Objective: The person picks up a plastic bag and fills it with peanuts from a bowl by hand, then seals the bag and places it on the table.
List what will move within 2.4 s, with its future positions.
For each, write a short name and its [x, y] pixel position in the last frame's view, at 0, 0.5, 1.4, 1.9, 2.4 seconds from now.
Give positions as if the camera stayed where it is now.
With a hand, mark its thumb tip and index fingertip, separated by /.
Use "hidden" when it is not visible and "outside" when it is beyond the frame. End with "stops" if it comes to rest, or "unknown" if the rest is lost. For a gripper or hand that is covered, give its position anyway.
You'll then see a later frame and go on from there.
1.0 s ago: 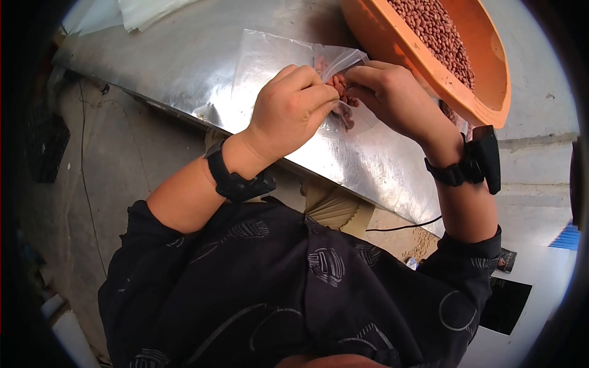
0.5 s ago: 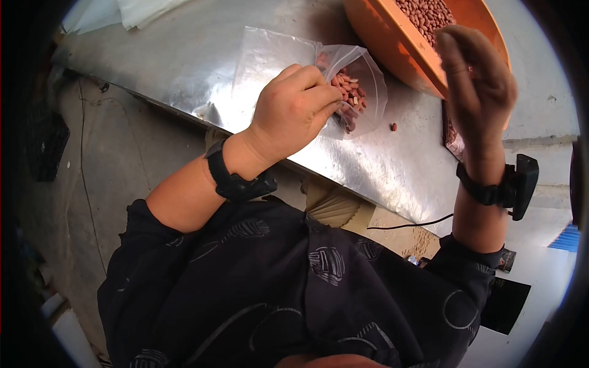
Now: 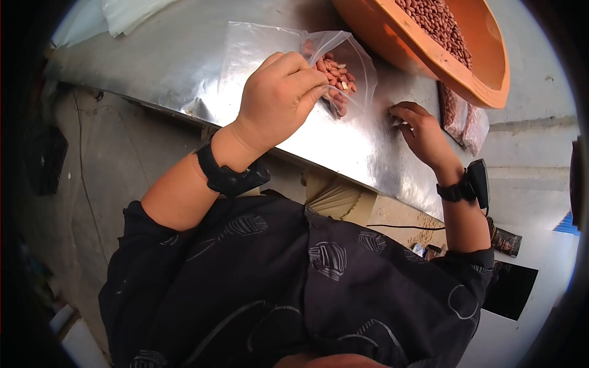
single red peanut: [393, 121] [366, 75] hidden hidden hidden
right hand: [405, 123]/[397, 113] [382, 79]/[386, 66] [422, 39]/[410, 28] outside [424, 50]/[419, 46]

